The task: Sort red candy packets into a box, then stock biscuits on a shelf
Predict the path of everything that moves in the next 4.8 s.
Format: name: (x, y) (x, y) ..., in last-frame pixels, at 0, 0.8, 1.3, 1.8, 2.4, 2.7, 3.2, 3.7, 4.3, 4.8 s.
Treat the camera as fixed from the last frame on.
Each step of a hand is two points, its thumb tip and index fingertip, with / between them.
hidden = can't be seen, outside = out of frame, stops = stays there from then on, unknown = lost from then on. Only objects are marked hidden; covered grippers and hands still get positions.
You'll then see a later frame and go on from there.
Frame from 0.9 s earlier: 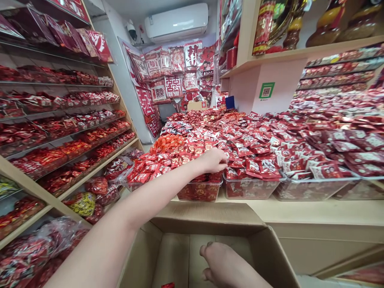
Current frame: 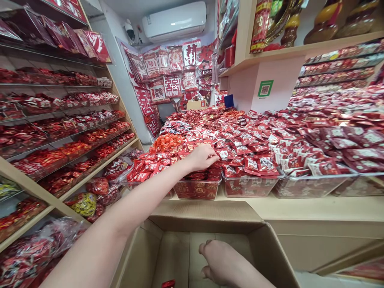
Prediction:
red candy packet with gold emblem: hidden hidden hidden hidden (198, 224) (203, 218) (199, 176) (197, 151) stops
red candy packet with gold emblem: hidden hidden hidden hidden (193, 235) (197, 233) (167, 201) (163, 206) stops
left hand: (217, 156)/(215, 159) outside outside unknown
right hand: (206, 277)/(205, 261) outside/(204, 274) outside/(206, 280) (203, 280)/(200, 266) (202, 219)/(203, 223) (203, 218)/(204, 220) (203, 183)/(202, 181) (202, 157)/(198, 153) (202, 156)/(196, 154) (202, 154)/(204, 155)

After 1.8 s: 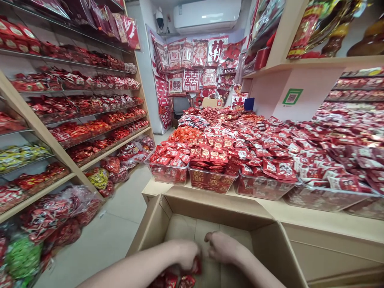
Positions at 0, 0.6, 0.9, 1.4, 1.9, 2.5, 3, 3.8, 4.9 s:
red candy packet with gold emblem: hidden (216, 205) (221, 201) (219, 167) (217, 145) (213, 143) (217, 143) hidden hidden
red candy packet with gold emblem: hidden (210, 213) (214, 212) (189, 182) (182, 186) (184, 187) (184, 188) (206, 147) hidden
right hand: (209, 254)/(206, 244) (221, 202)/(219, 205) (222, 201)/(221, 204) (225, 172)/(224, 170) (221, 151)/(217, 147) (221, 150)/(216, 147) (224, 147)/(225, 149) (224, 158)/(223, 159) (226, 199)/(221, 201)

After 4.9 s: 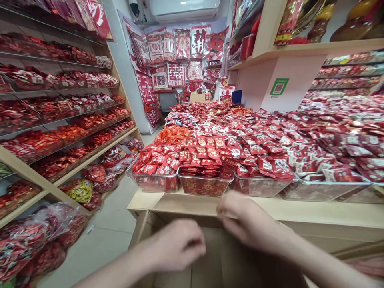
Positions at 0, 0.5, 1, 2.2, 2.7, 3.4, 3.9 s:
red candy packet with gold emblem: hidden outside hidden (205, 218) (213, 225) (209, 240) (214, 232)
left hand: (201, 251)/(204, 249) outside outside (206, 213)/(210, 210) (216, 228)/(217, 216) (211, 226)/(215, 229) (210, 225)/(211, 227)
right hand: (223, 214)/(218, 216) outside (198, 279)/(197, 280) (219, 232)/(211, 228) (216, 222)/(218, 223) (210, 235)/(210, 234) (208, 236)/(207, 234)

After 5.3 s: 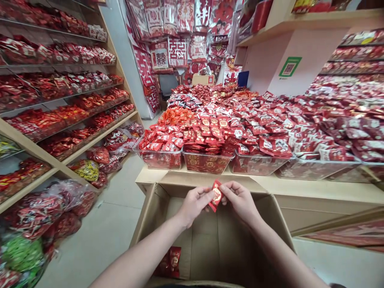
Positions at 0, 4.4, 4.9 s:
red candy packet with gold emblem: (173, 262) hidden (206, 188)

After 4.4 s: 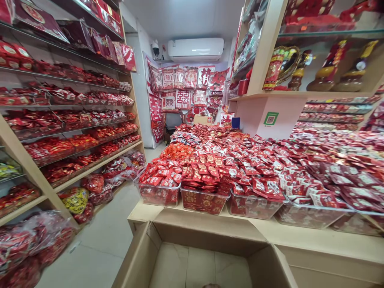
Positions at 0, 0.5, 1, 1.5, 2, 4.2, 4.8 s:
red candy packet with gold emblem: hidden (205, 229) (200, 238) (206, 232) (203, 232) (200, 157) hidden

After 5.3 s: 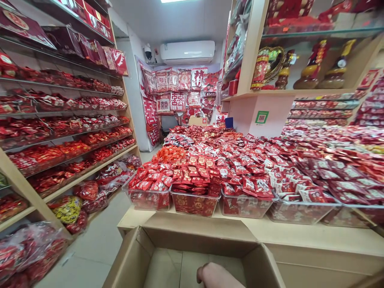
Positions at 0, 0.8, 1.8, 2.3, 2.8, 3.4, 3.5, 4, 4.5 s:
red candy packet with gold emblem: hidden (203, 235) (199, 237) (198, 241) (199, 238) (202, 234) (202, 234) (210, 226) (214, 154)
red candy packet with gold emblem: hidden (194, 250) (183, 233) (181, 234) (178, 231) (182, 237) (182, 237) (182, 235) (189, 234)
right hand: outside/(198, 285) (199, 253)/(197, 239) (209, 234)/(204, 229) (201, 240)/(199, 236) (207, 234)/(211, 228) (208, 230)/(211, 223) (208, 231)/(210, 226) (215, 222)/(215, 218) (213, 152)/(214, 151)

